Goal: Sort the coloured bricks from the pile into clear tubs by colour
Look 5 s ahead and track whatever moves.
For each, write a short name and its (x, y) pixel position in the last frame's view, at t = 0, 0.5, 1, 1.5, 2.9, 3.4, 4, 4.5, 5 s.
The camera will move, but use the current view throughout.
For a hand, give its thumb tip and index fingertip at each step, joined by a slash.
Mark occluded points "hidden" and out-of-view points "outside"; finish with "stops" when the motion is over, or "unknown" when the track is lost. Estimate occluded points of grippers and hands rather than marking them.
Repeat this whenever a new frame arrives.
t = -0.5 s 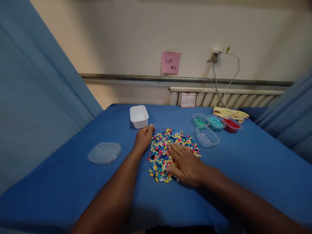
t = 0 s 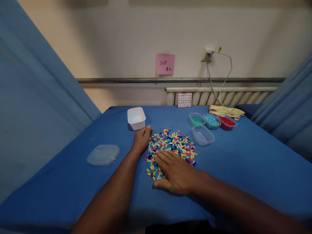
small pink brick: hidden hidden hidden (193, 170) (193, 170) hidden hidden hidden (195, 147)
right hand: (155, 187)/(154, 158) (162, 168)/(161, 148) (156, 196)/(150, 163) (193, 149)/(184, 144) (196, 168)/(196, 171) (195, 170)/(196, 176) (192, 170)/(195, 174) (190, 169)/(191, 172) (199, 150)/(197, 152)

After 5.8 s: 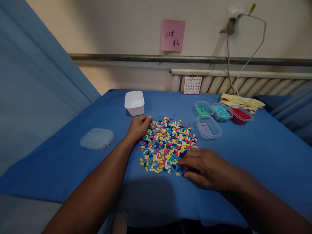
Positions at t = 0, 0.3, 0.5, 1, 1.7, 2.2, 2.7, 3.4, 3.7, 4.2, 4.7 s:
small pink brick: (186, 169) hidden hidden hidden hidden (206, 130) (207, 133) (207, 133) (207, 133) (207, 133) hidden
right hand: (186, 174)/(180, 168) (190, 169)/(183, 169) (189, 168)/(181, 168) (188, 168)/(184, 170) (182, 169)/(182, 172) (207, 133)/(203, 132) (210, 131)/(205, 128) (185, 160)/(185, 162) (184, 158)/(184, 160) (183, 162)/(185, 166) (192, 145)/(192, 146)

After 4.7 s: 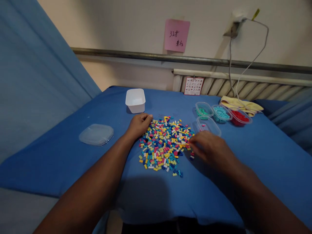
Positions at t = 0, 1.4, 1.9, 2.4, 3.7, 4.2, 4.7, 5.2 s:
right hand: (191, 145)/(191, 145) (187, 154)/(183, 155) (178, 157)/(178, 159) (209, 126)/(206, 124) (190, 148)/(187, 150) (188, 146)/(186, 148) (211, 127)/(209, 124) (198, 143)/(188, 139)

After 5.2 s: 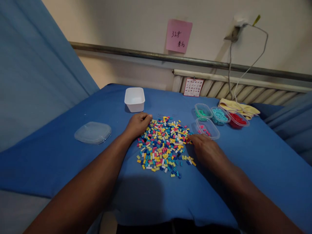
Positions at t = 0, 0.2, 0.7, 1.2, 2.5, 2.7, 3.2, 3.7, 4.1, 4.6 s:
right hand: (197, 144)/(187, 140) (194, 148)/(186, 143) (195, 150)/(189, 146) (193, 148)/(189, 149) (187, 144)/(186, 146) (186, 145)/(185, 147) (199, 134)/(197, 133) (203, 131)/(199, 127) (195, 145)/(188, 146) (191, 146)/(185, 144)

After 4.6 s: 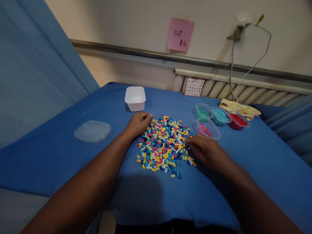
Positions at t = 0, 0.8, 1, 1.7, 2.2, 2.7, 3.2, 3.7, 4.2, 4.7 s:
small pink brick: hidden hidden hidden hidden hidden hidden hidden (184, 142) (195, 136) (203, 125)
right hand: (192, 146)/(185, 144) (192, 142)/(190, 145) (187, 142)/(188, 147) (205, 127)/(201, 124) (186, 138)/(180, 137) (179, 146)/(175, 147) (177, 148)/(176, 152) (183, 142)/(183, 144) (195, 134)/(194, 137) (206, 128)/(204, 126)

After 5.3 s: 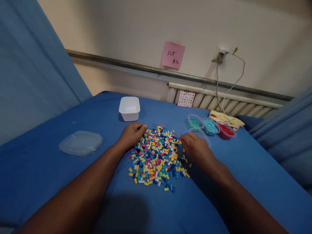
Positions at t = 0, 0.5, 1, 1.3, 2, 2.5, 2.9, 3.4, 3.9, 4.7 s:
small pink brick: hidden hidden hidden (179, 139) (176, 150) hidden hidden hidden hidden hidden
left hand: (147, 126)/(142, 134) (147, 127)/(142, 135) (147, 127)/(142, 136) (147, 127)/(143, 135) (175, 151)/(176, 152) (154, 129)/(156, 128) (152, 130)/(154, 129) (152, 131)/(155, 130) (152, 131)/(155, 131) (153, 133)/(156, 133)
right hand: (183, 141)/(178, 141) (182, 143)/(179, 143) (179, 147)/(175, 144) (179, 149)/(179, 144) (177, 151)/(176, 147) (200, 137)/(195, 135) (171, 151)/(163, 151) (172, 153)/(167, 154) (179, 155)/(175, 156) (177, 152)/(176, 156)

